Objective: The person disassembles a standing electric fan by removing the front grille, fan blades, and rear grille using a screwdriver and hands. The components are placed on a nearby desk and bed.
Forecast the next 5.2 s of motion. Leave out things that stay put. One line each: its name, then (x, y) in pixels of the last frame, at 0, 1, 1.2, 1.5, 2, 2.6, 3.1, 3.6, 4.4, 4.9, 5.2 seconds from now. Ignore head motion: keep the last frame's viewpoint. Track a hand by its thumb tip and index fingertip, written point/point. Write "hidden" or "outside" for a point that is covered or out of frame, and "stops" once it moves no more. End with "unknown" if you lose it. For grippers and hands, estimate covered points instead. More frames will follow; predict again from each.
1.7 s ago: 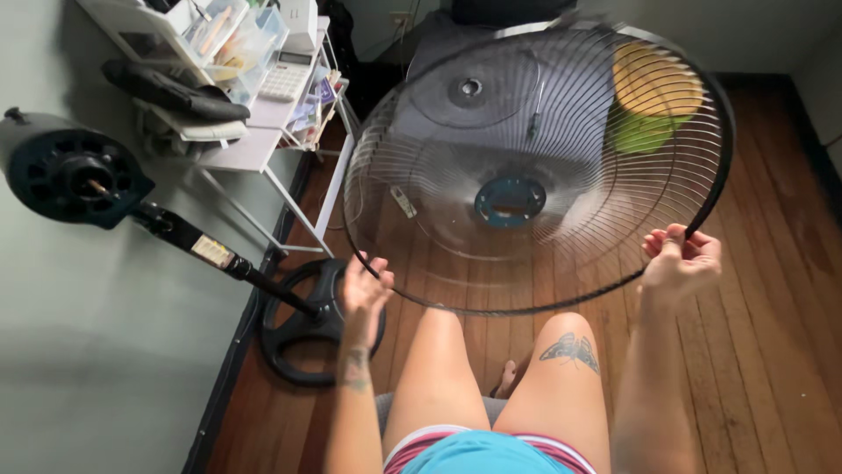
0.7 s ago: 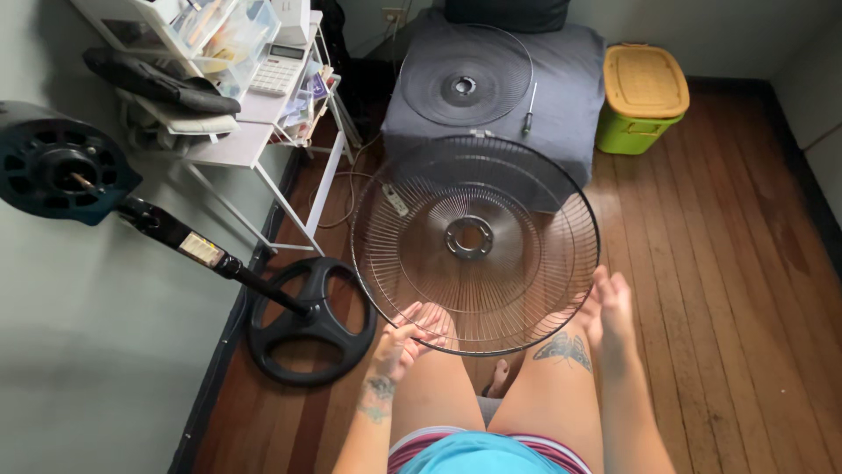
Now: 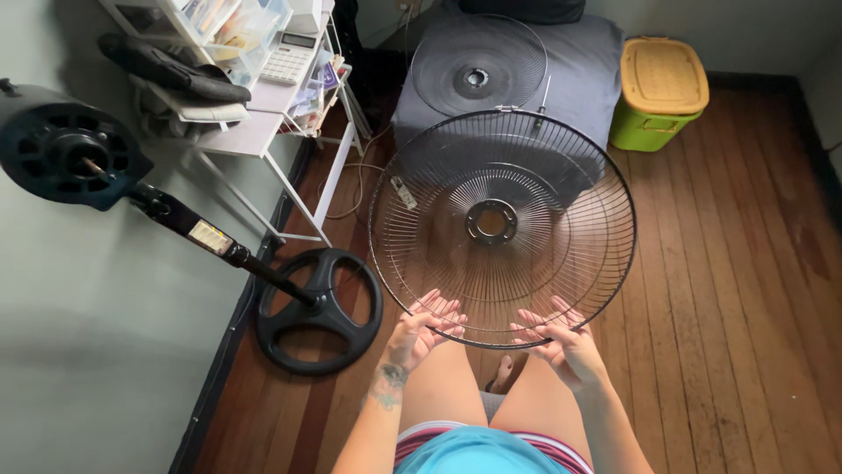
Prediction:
black wire rear fan grille: (492, 224) (493, 76) (487, 71) (491, 73) (478, 82) stops
black fan stand with motor: (209, 238) (209, 238) (209, 238) (209, 238) (209, 238) (209, 238) (165, 253) (173, 258) (181, 258) stops
right hand: (544, 327)/(557, 298) (505, 123)/(513, 123) (496, 112)/(498, 115) (499, 107)/(504, 115) (473, 128)/(488, 139) (364, 250)/(368, 232) (414, 272)/(417, 257) (397, 274)/(400, 260) (397, 292)/(399, 282) (393, 295)/(395, 285) (392, 297)/(392, 287)

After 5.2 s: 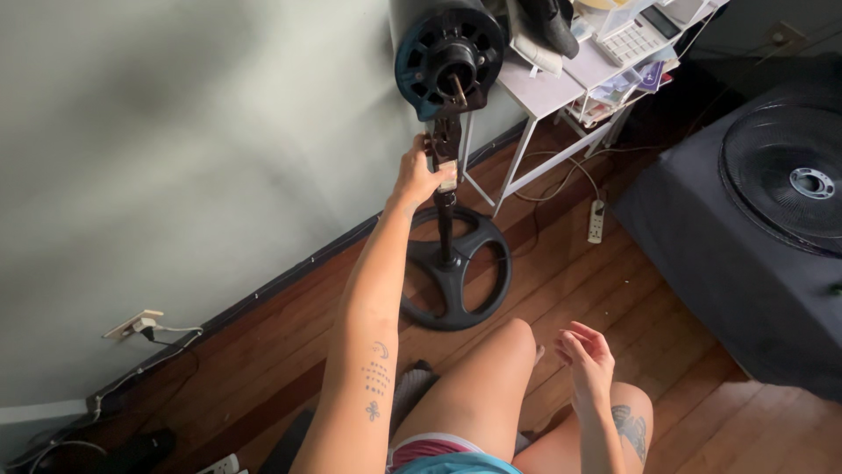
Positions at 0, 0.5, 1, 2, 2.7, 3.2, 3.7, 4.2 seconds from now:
black wire rear fan grille: (812, 183) (812, 183) (812, 183) (812, 183) (812, 183) (812, 183) (830, 186) outside
left hand: (453, 171)/(434, 136) (453, 190)/(427, 132) (458, 197)/(434, 133) (640, 394)/(637, 301) (691, 324)/(702, 297) (708, 315)/(721, 297) (700, 311)/(710, 296) (763, 215)/(708, 149)
right hand: (569, 335)/(573, 325) (585, 345)/(590, 335) (573, 336)/(577, 326) (593, 275)/(572, 224) (831, 312)/(829, 308) (801, 247)/(777, 256) (813, 256)/(800, 258) outside

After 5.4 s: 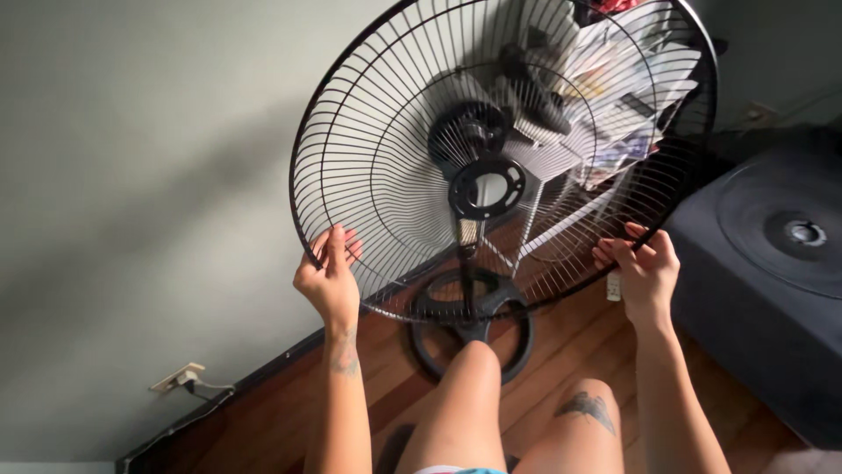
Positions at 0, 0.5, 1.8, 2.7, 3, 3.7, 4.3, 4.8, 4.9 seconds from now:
black wire rear fan grille: (488, 186) (470, 147) (467, 139) (467, 139) (469, 135) (471, 130) (468, 120) stops
left hand: (336, 229)/(339, 226) (333, 195)/(336, 190) (335, 186)/(338, 184) (335, 180)/(339, 178) (339, 180)/(338, 178) (341, 179)/(331, 176) (326, 229)/(272, 217) outside outside
right hand: (619, 237)/(629, 228) (593, 196)/(603, 189) (586, 183)/(599, 172) (452, 171)/(492, 127) (454, 170)/(493, 125) (463, 169)/(492, 127) (418, 209)/(437, 165) (179, 437)/(147, 434) outside

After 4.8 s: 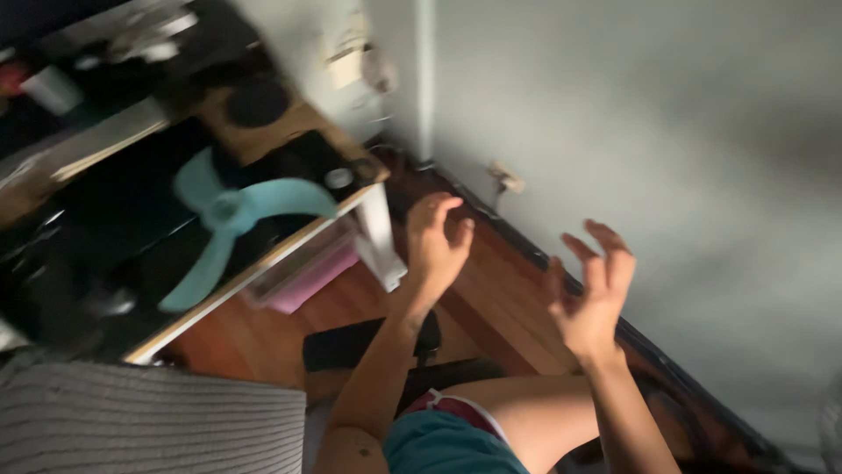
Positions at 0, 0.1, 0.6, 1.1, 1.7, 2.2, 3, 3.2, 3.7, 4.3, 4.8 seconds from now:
black plastic locking ring: (368, 171) (368, 171) (376, 185) (582, 211) outside outside outside outside outside outside outside
left hand: (468, 220)/(457, 200) (423, 213)/(410, 197) (384, 204)/(380, 190) (561, 230)/(570, 187) (834, 449)/outside outside outside outside outside outside outside
right hand: (559, 261)/(567, 241) (514, 249)/(517, 231) (461, 253)/(456, 225) (560, 253)/(611, 208) (810, 443)/outside outside outside outside outside outside outside

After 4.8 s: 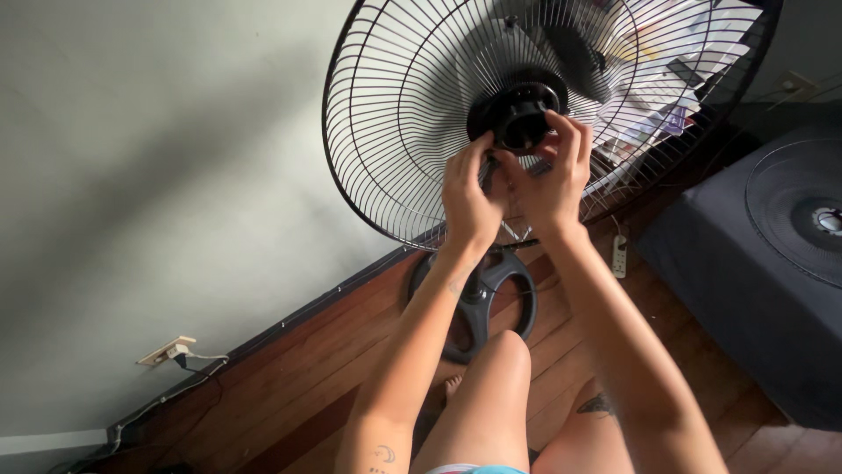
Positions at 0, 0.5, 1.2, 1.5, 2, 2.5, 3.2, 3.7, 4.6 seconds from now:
left hand: (498, 170)/(488, 134) (492, 149)/(520, 102) (484, 177)/(478, 145) (484, 175)/(476, 142) (488, 174)/(480, 141) (489, 175)/(481, 141) (490, 174)/(481, 140) (490, 179)/(482, 143) (479, 185)/(482, 143)
right hand: (504, 153)/(548, 112) (497, 171)/(533, 148) (535, 182)/(543, 132) (549, 179)/(555, 139) (551, 176)/(556, 114) (548, 171)/(548, 107) (546, 179)/(541, 148) (519, 157)/(518, 102) (509, 153)/(533, 148)

